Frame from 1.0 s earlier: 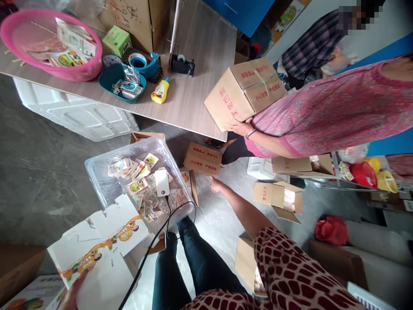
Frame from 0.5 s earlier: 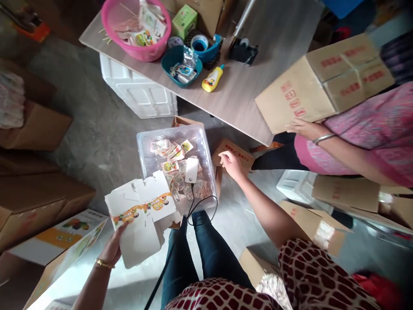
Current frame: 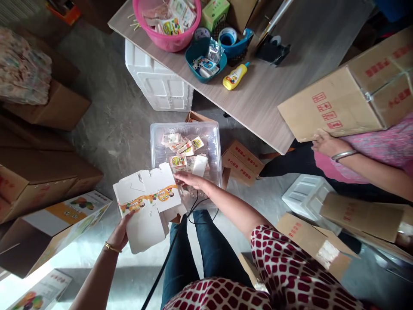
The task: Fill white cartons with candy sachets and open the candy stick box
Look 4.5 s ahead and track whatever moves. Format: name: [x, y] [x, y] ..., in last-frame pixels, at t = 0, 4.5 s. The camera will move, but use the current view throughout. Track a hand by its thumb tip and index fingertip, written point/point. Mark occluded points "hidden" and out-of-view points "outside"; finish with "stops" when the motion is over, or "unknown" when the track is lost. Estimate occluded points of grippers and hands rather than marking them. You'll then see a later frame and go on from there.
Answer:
stack of flat white printed cartons: [148, 205] [110, 226]
left hand: [136, 211]/[141, 206] [98, 247]/[102, 235]

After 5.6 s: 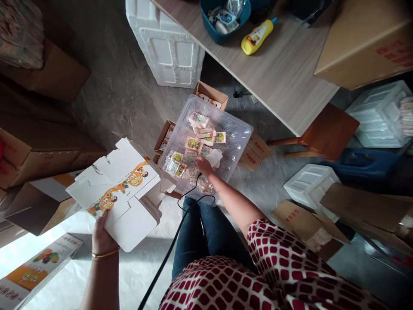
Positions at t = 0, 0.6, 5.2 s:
stack of flat white printed cartons: [119, 193] [145, 194] [202, 158]
left hand: [107, 209]/[111, 198] [132, 202]/[134, 200] [185, 153]/[181, 148]
right hand: [198, 161]/[194, 159] [190, 161]/[194, 148] [259, 182]/[256, 180]

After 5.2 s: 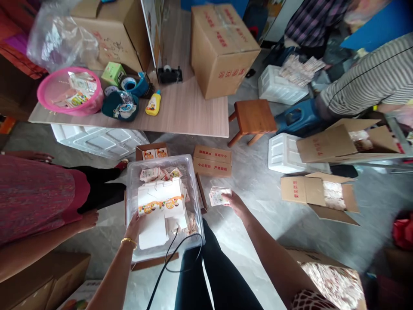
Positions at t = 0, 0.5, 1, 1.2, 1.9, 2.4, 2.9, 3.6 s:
bunch of candy sachets: [219, 196] [230, 191] [237, 161] [242, 159] [193, 133] [163, 132] hidden hidden
yellow glue bottle with blue cap: [154, 103] [154, 103] [154, 103] [154, 103] [154, 103] [154, 103] [163, 103] [149, 110]
right hand: [221, 195]/[222, 193] [233, 187]/[230, 185] [240, 158]/[236, 158] [246, 154]/[237, 157] [191, 127]/[190, 126] [168, 109]/[158, 103] [168, 109]/[164, 102] [154, 114]/[149, 106]

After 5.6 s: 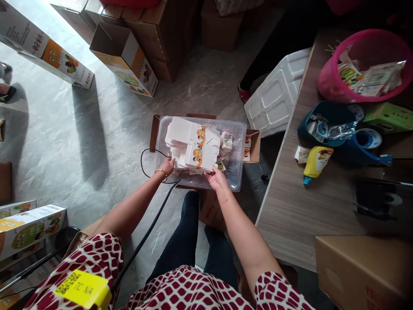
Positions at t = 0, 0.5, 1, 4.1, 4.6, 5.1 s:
stack of flat white printed cartons: [194, 146] [191, 147] [190, 146] [214, 196] stops
clear plastic bin: [200, 153] [200, 153] [195, 155] [213, 196] stops
left hand: [174, 158]/[173, 160] [157, 141]/[151, 134] [168, 142]/[169, 140] unknown
right hand: [212, 166]/[212, 164] [216, 183]/[216, 188] [217, 181]/[218, 182] outside outside/[400, 247] [404, 151]/[389, 149]

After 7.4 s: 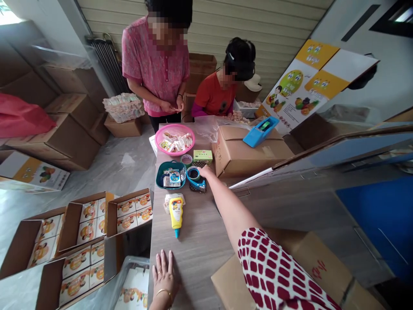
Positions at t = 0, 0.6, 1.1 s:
right hand: [198, 168]/[205, 167] [194, 154]/[201, 148] [193, 163]/[198, 156]

